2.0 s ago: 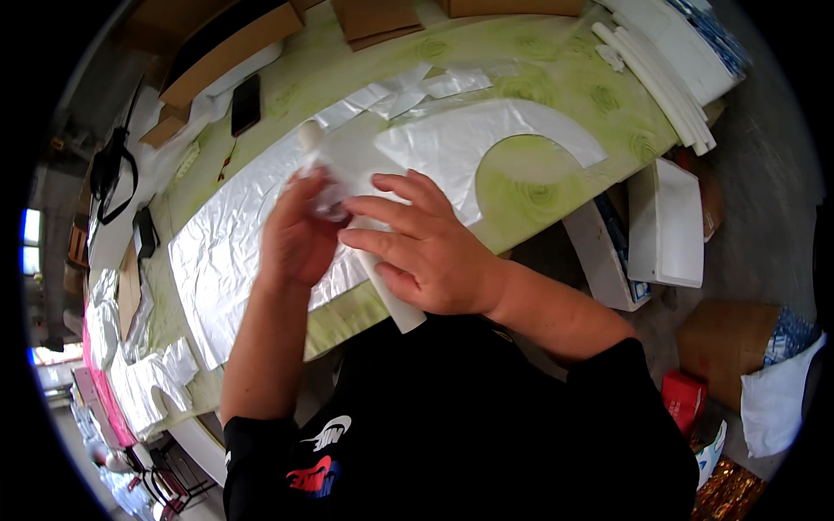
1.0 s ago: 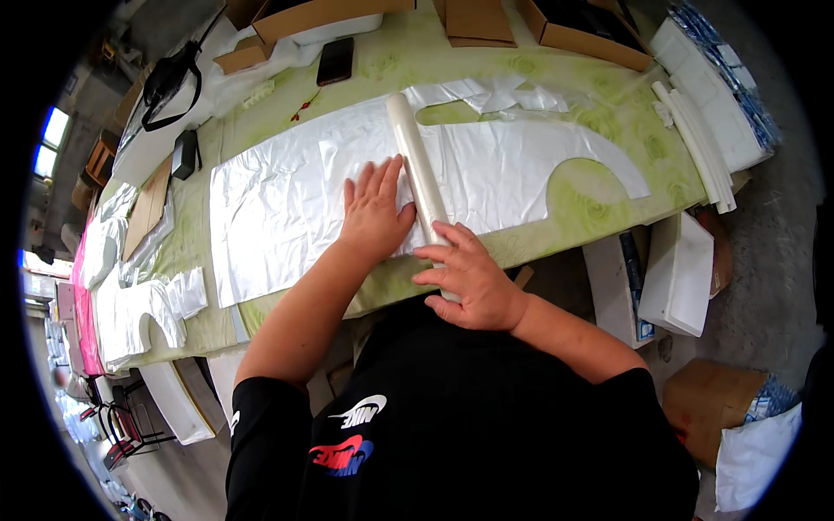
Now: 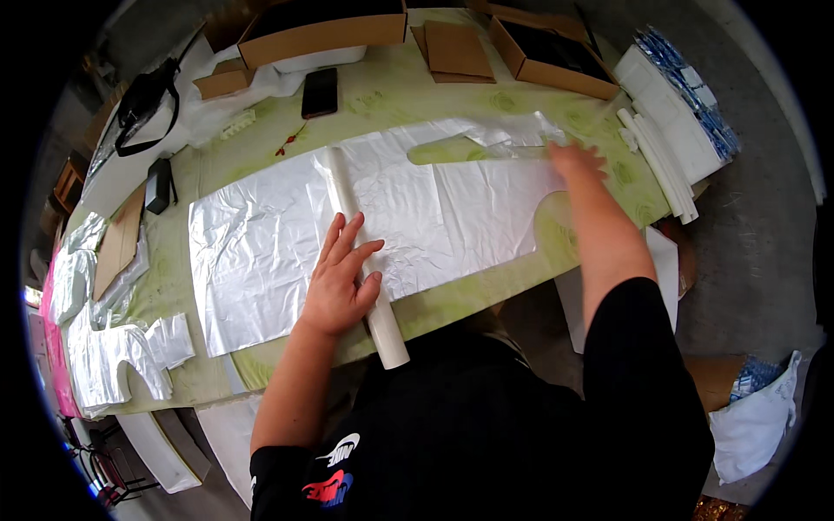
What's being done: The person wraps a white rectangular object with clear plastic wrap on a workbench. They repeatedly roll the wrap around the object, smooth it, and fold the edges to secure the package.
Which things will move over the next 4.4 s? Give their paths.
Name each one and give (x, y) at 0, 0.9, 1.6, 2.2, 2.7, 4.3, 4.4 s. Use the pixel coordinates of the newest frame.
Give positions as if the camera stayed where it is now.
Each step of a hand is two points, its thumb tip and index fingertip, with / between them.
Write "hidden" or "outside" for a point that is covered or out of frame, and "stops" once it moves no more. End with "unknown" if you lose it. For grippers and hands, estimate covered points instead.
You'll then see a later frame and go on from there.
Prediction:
white foam tube: (361, 254) (361, 258) (302, 268) (205, 294) (263, 265) (512, 317) (516, 321)
white plastic apron: (352, 237) (310, 242) (264, 248) (199, 267) (243, 231) (422, 241) (424, 242)
left hand: (374, 276)/(379, 246) (341, 276)/(312, 232) (313, 274)/(312, 266) (223, 294)/(190, 265) (266, 250)/(220, 224) (357, 183)/(344, 176) (357, 183)/(344, 175)
right hand: (545, 142)/(568, 138) (353, 282)/(336, 261) (318, 366)/(308, 366) (359, 373)/(351, 373) (358, 346)/(331, 309) (580, 395)/(571, 365) (586, 399)/(578, 373)

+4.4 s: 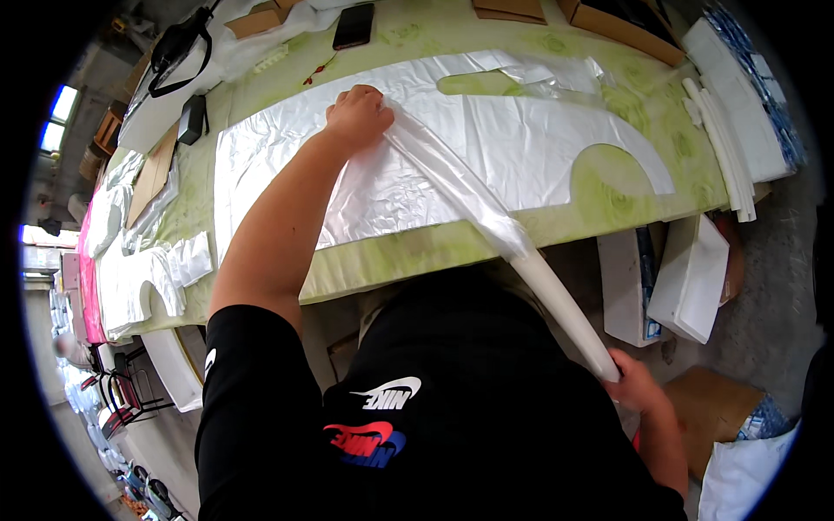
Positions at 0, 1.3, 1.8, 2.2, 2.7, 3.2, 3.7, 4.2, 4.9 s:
white foam tube: (542, 280) (533, 120) stops
white plastic apron: (456, 180) (460, 200) (456, 212) (458, 222) (459, 174) (450, 168) (448, 216) (464, 221) (458, 169)
left hand: (387, 113)/(377, 106) (448, 266)/(488, 239) (446, 249)/(453, 183) (442, 245)/(442, 180) (442, 213)/(430, 172) (438, 202)/(432, 193) (432, 225)/(438, 216) (436, 225)/(446, 209) (440, 204)/(432, 172)
right hand: (599, 387)/(598, 354) (496, 249)/(479, 216) (479, 239)/(457, 212) (472, 233)/(466, 225) (460, 183)/(461, 177) (458, 185)/(467, 189) (471, 218)/(453, 199) (485, 220)/(474, 213) (478, 190)/(484, 178)

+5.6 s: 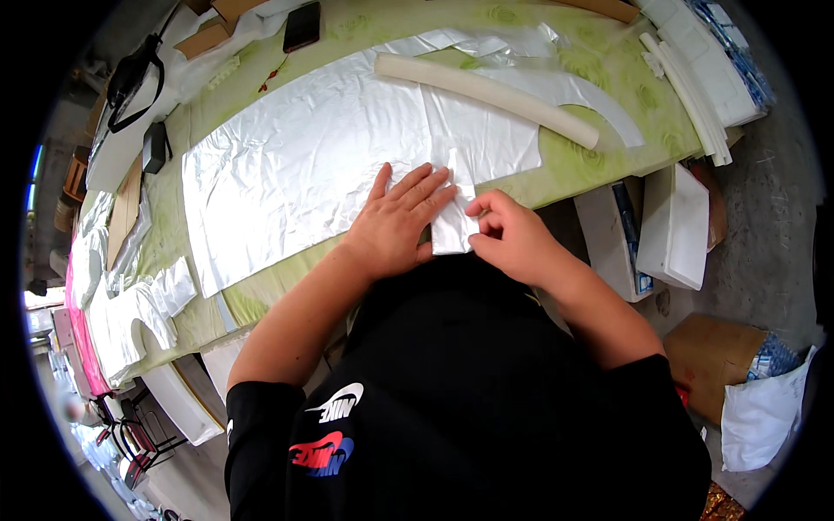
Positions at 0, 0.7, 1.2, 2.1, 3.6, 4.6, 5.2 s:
white foam tube: (491, 92) (491, 92) (491, 92) (491, 92) (491, 92) (419, 154) (422, 153)
white plastic apron: (452, 206) (449, 183) (448, 162) (433, 206) (180, 290) stops
white plastic apron: (352, 143) (352, 143) (352, 143) (352, 143) (352, 143) (352, 143) (384, 156)
left hand: (432, 241)/(452, 189) (430, 200)/(425, 193) (423, 185)/(417, 169) (405, 284)/(409, 270) (198, 278)/(197, 266) (417, 152)/(421, 131) (503, 145)/(491, 139)
right hand: (472, 243)/(472, 217) (476, 199)/(475, 186) (473, 176)/(483, 181) (446, 203)/(445, 172) (414, 204)/(408, 199) (444, 199)/(443, 161) (524, 203)/(520, 188)

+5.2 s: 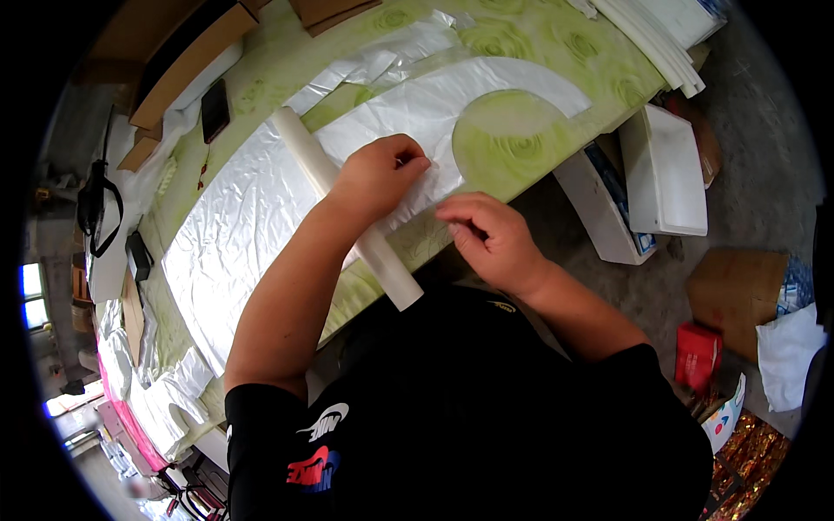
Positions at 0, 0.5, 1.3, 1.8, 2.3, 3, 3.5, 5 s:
white foam tube: (344, 210) (344, 210) (344, 210) (343, 204) (297, 242) (285, 252) (291, 244) (215, 322)
white plastic apron: (326, 208) (316, 204) (290, 225) (289, 228) (281, 232) (292, 221) (283, 221) (209, 281)
left hand: (424, 167)/(414, 162) (400, 132)/(396, 117) (225, 244)/(206, 239) (336, 225)/(308, 180) (331, 241)/(320, 222) (305, 275)/(286, 243) (305, 270)/(287, 241) (241, 335)/(213, 315)
right hand: (454, 230)/(443, 217) (439, 104)/(418, 57) (425, 205)/(412, 191) (387, 291)/(364, 280) (376, 262)/(357, 246) (416, 42)/(437, 15) (302, 151)/(299, 109) (318, 365)/(305, 369)

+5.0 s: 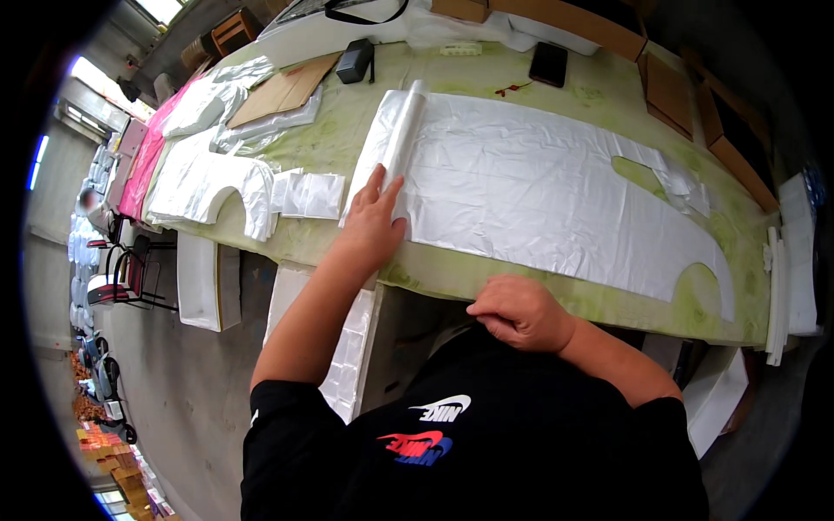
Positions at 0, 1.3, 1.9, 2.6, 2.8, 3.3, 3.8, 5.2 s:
white foam tube: (387, 185) (529, 213) (541, 222) (594, 257) (593, 262) (611, 324) (637, 388) (651, 222)
white plastic apron: (391, 150) (530, 169) (534, 177) (572, 216) (572, 218) (565, 222) (583, 242) (581, 272)
left hand: (399, 220)/(392, 178) (543, 188)/(522, 149) (545, 189)/(513, 150) (538, 141)/(525, 129) (545, 143)/(531, 134) (535, 146)/(526, 138) (585, 248)/(595, 190) (553, 297)/(582, 258)
right hand: (482, 320)/(476, 313) (520, 291)/(539, 233) (542, 301)/(563, 234) (594, 346)/(600, 285) (592, 348)/(600, 286) (612, 425)/(637, 372) (630, 458)/(644, 433) (588, 306)/(588, 274)

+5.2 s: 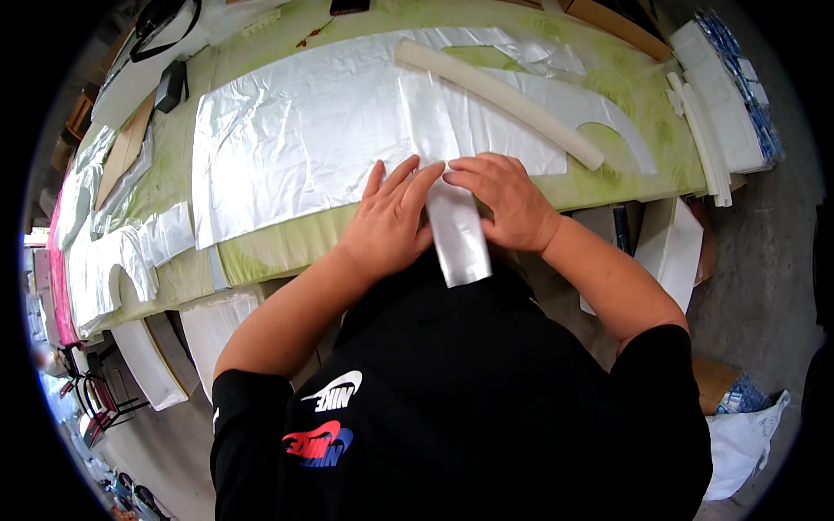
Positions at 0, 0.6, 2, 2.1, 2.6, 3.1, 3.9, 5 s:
white plastic apron: (443, 180) (439, 136) (456, 211) (453, 211) (440, 184) (439, 163) (441, 159) (356, 229)
left hand: (426, 218)/(437, 164) (427, 189)/(417, 148) (430, 230)/(446, 192) (426, 228)/(445, 193) (426, 204)/(416, 197) (422, 192)/(411, 188) (414, 234)/(416, 208) (330, 221)/(332, 204)
right hand: (470, 211)/(449, 178) (448, 157)/(457, 161) (487, 241)/(467, 217) (483, 240)/(461, 223) (469, 198)/(473, 192) (465, 179)/(472, 182) (452, 179)/(454, 141) (377, 205)/(378, 193)

